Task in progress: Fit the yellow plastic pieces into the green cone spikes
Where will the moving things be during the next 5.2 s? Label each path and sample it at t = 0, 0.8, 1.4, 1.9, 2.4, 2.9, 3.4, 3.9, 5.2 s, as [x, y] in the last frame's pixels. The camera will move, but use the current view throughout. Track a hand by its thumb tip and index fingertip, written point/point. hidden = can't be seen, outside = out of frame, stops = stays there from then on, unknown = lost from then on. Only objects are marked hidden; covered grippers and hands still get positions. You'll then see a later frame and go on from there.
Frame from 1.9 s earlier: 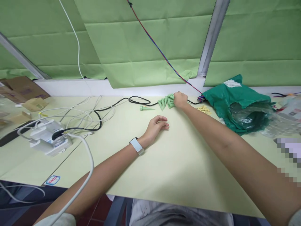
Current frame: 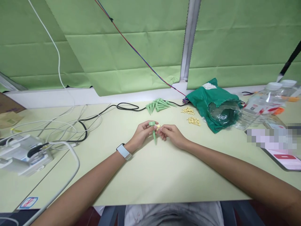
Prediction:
small yellow plastic piece: [158, 127] [162, 135] [161, 133] [160, 131] [161, 131] [160, 130] stops
left hand: [158, 127]/[159, 124] [163, 135]/[162, 136] [162, 133]/[162, 133] [161, 132]/[162, 130] [161, 131]/[162, 130] [160, 130]/[160, 129] stops
right hand: [159, 129]/[158, 135] [161, 135]/[159, 140] [161, 133]/[159, 137] [162, 133]/[161, 134] [161, 134]/[162, 134] [163, 132]/[159, 129] [162, 131]/[160, 131] [162, 131]/[161, 131] [196, 117]/[194, 117]

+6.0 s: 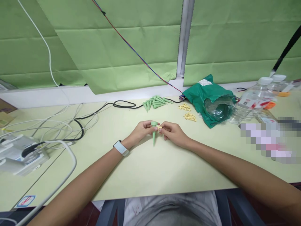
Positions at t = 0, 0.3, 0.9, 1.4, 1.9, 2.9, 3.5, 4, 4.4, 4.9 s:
green cone spike: [154, 132] [154, 134] [155, 133] [151, 129] [152, 131] [148, 106] [148, 104] hidden hidden hidden
small yellow plastic piece: [160, 127] [160, 127] [160, 128] [183, 104] [184, 105] hidden hidden hidden hidden hidden
left hand: [159, 129]/[160, 127] [160, 130]/[158, 132] [158, 127]/[159, 126] [156, 125]/[156, 124] [157, 126]/[157, 126] [148, 123]/[146, 118] [149, 124]/[148, 121] [149, 125]/[151, 124] [151, 127]/[156, 126] [150, 120]/[154, 119]
right hand: [159, 129]/[159, 132] [158, 129]/[159, 134] [160, 129]/[162, 133] [183, 105]/[182, 105] [185, 106]/[186, 106] [150, 107]/[150, 106] [151, 104]/[151, 105] [166, 129]/[163, 129] [169, 132]/[164, 130] [169, 131]/[164, 130]

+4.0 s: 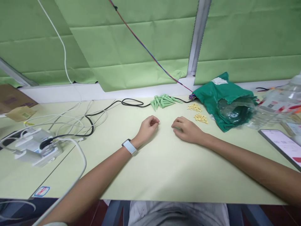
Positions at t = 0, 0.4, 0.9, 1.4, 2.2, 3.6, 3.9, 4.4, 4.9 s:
green cone spike: hidden hidden hidden [156, 104] [156, 104] [158, 119] stops
left hand: [158, 124]/[159, 123] [159, 126]/[164, 125] [159, 119]/[162, 118] [162, 119]/[159, 109] [162, 117]/[158, 113] [160, 113]/[158, 113] [159, 114]/[159, 111] stops
right hand: [175, 130]/[172, 129] [178, 132]/[173, 130] [178, 132]/[173, 130] [178, 132]/[173, 130] [178, 132]/[173, 130] [181, 123]/[177, 121] [196, 109]/[193, 108] [199, 108]/[196, 109] [189, 105]/[191, 106]

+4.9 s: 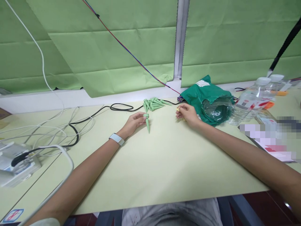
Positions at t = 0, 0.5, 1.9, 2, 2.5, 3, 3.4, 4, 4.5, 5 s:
green cone spike: [147, 122] [154, 131] [157, 134] [156, 134] [156, 134] [156, 135] [158, 134] [158, 131] [155, 128] [155, 128]
small yellow plastic piece: [179, 109] [163, 128] [159, 129] [158, 129] [157, 130] [158, 130] [160, 129] [160, 126] [157, 124] [157, 124]
left hand: [147, 118]/[147, 115] [154, 126]/[156, 122] [157, 129]/[157, 127] [157, 129]/[157, 127] [157, 130]/[157, 128] [158, 130]/[156, 128] [159, 130]/[157, 127] [160, 128]/[159, 125] [157, 123]/[153, 120] [157, 123]/[152, 120]
right hand: [176, 108]/[178, 109] [162, 129]/[162, 128] [160, 130]/[159, 130] [160, 130]/[158, 130] [159, 132]/[158, 132] [158, 130]/[159, 130] [159, 129]/[161, 129] [161, 129]/[162, 127] [174, 124]/[171, 123] [186, 119]/[186, 120]

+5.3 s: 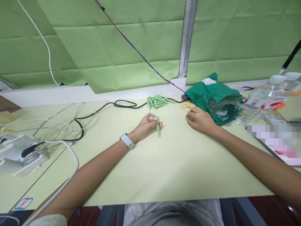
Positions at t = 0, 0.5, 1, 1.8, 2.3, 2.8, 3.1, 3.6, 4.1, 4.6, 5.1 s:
green cone spike: [158, 126] [158, 127] [161, 128] [162, 127] stops
left hand: [161, 121]/[156, 119] [163, 124]/[158, 121] [165, 125]/[161, 122] [168, 126]/[165, 119] [169, 127]/[165, 123] stops
right hand: [189, 118]/[187, 119] [169, 127]/[166, 127] [169, 127]/[167, 126] [170, 124]/[169, 127] [173, 127]/[170, 129] [171, 126]/[171, 129] stops

